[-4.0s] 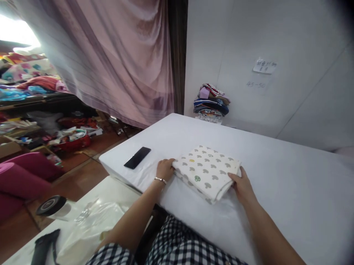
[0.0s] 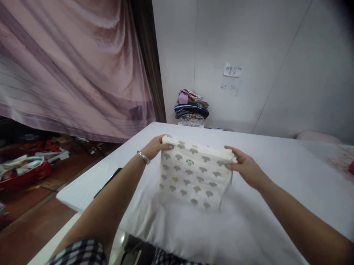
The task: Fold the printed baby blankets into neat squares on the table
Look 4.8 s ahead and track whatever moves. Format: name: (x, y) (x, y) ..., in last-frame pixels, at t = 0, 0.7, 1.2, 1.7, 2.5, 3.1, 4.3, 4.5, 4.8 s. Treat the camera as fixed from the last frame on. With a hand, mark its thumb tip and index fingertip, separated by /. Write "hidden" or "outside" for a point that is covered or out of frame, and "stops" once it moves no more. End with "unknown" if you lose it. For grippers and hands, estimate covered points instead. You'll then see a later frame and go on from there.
stack of folded cream printed baby blankets: (195, 172) (202, 168) (202, 169) (203, 168) (202, 169) (202, 169) (201, 172) stops
left hand: (174, 147)/(174, 140) (175, 188)/(187, 178) (188, 187)/(192, 179) (189, 179)/(191, 176) (187, 184)/(191, 182) (190, 185)/(193, 182) (187, 169)/(189, 172) (191, 164)/(191, 157) (191, 162)/(191, 155)
right hand: (226, 164)/(225, 147) (228, 193)/(224, 186) (227, 194)/(222, 183) (229, 186)/(223, 181) (227, 188)/(221, 186) (218, 189)/(218, 188) (207, 192)/(209, 194) (207, 192)/(209, 195) (210, 195)/(208, 196)

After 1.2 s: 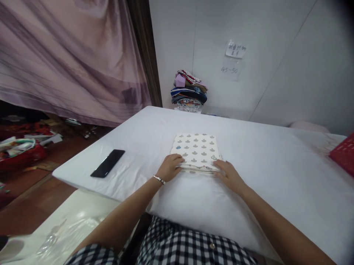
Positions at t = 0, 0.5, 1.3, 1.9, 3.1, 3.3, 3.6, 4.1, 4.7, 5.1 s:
left hand: (181, 167)/(185, 160) (182, 160)/(185, 158) (180, 165)/(184, 163) (183, 166)/(186, 163) (180, 151)/(183, 154) (185, 147)/(185, 141) (185, 145)/(186, 140) stops
right hand: (217, 173)/(213, 164) (219, 167)/(214, 163) (217, 169)/(212, 167) (209, 169)/(209, 169) (199, 171)/(200, 174) (199, 171)/(200, 174) (201, 174)/(199, 176) (189, 170)/(189, 171) (183, 170)/(182, 171) (176, 173)/(175, 174)

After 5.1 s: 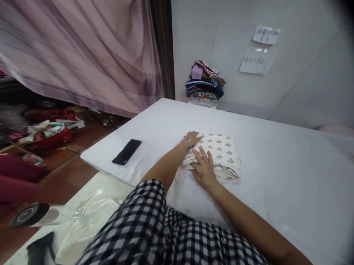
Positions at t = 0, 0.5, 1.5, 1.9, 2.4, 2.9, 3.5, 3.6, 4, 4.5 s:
left hand: (201, 138)/(198, 133) (200, 138)/(197, 135) (205, 151)/(203, 143) (208, 153)/(206, 145) (219, 160)/(215, 150) (226, 172)/(223, 157) (214, 167)/(210, 155) (214, 168)/(210, 156) (218, 172)/(218, 161) (222, 178)/(223, 166)
right hand: (193, 168)/(191, 169) (194, 172)/(191, 171) (207, 177)/(206, 172) (230, 177)/(231, 177) (238, 184)/(233, 182) (236, 191)/(231, 185) (230, 173)/(227, 163) (233, 164)/(231, 157) (231, 156)/(234, 160) (237, 155)/(237, 161)

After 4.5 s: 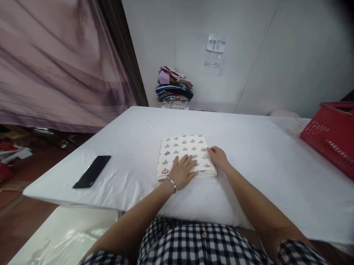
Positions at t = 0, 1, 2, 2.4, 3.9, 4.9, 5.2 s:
left hand: (197, 173)/(197, 162) (198, 178)/(198, 163) (158, 182)/(159, 177) (160, 180)/(161, 176) (159, 170)/(162, 165) (172, 149)/(166, 146) (172, 149)/(166, 146)
right hand: (207, 149)/(209, 154) (205, 141)/(206, 143) (210, 164)/(210, 158) (203, 169)/(200, 160) (168, 178)/(164, 178) stops

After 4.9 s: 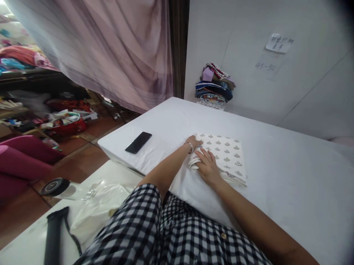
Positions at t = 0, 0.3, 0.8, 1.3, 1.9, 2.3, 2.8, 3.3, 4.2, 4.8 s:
left hand: (203, 143)/(197, 139) (203, 143)/(197, 139) (199, 141)/(195, 140) (192, 169)/(189, 169) (190, 164)/(191, 167) (190, 163)/(190, 166) (190, 163)/(190, 166) (189, 155)/(188, 157) (203, 146)/(198, 144) (198, 153)/(191, 146)
right hand: (199, 165)/(196, 167) (197, 167)/(194, 168) (199, 167)/(196, 167) (201, 166)/(199, 167) (202, 165)/(198, 165) (199, 168)/(195, 165) (196, 164)/(195, 165) (196, 165)/(194, 166) (194, 170)/(191, 172) (201, 172)/(199, 170)

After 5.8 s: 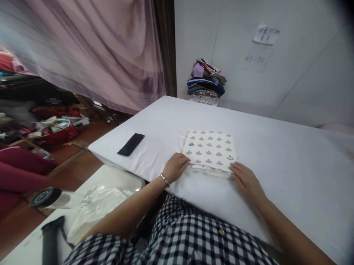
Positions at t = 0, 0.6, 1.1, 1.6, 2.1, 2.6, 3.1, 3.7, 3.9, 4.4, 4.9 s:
left hand: (188, 163)/(190, 162) (187, 165)/(190, 166) (196, 166)/(199, 164) (202, 164)/(201, 165) (234, 162)/(229, 159) (234, 157)/(231, 159) (247, 172)/(235, 162) (232, 168)/(238, 160) (233, 171)/(239, 164) (233, 172)/(238, 159) (230, 163)/(234, 157)
right hand: (234, 176)/(228, 168) (236, 174)/(231, 171) (233, 161)/(234, 157) (236, 159)/(237, 159) (238, 162)/(236, 163) (238, 164)/(235, 161) (244, 170)/(238, 162) (243, 164)/(242, 161) (240, 165)/(238, 161) (240, 168)/(234, 163) (242, 163)/(239, 158)

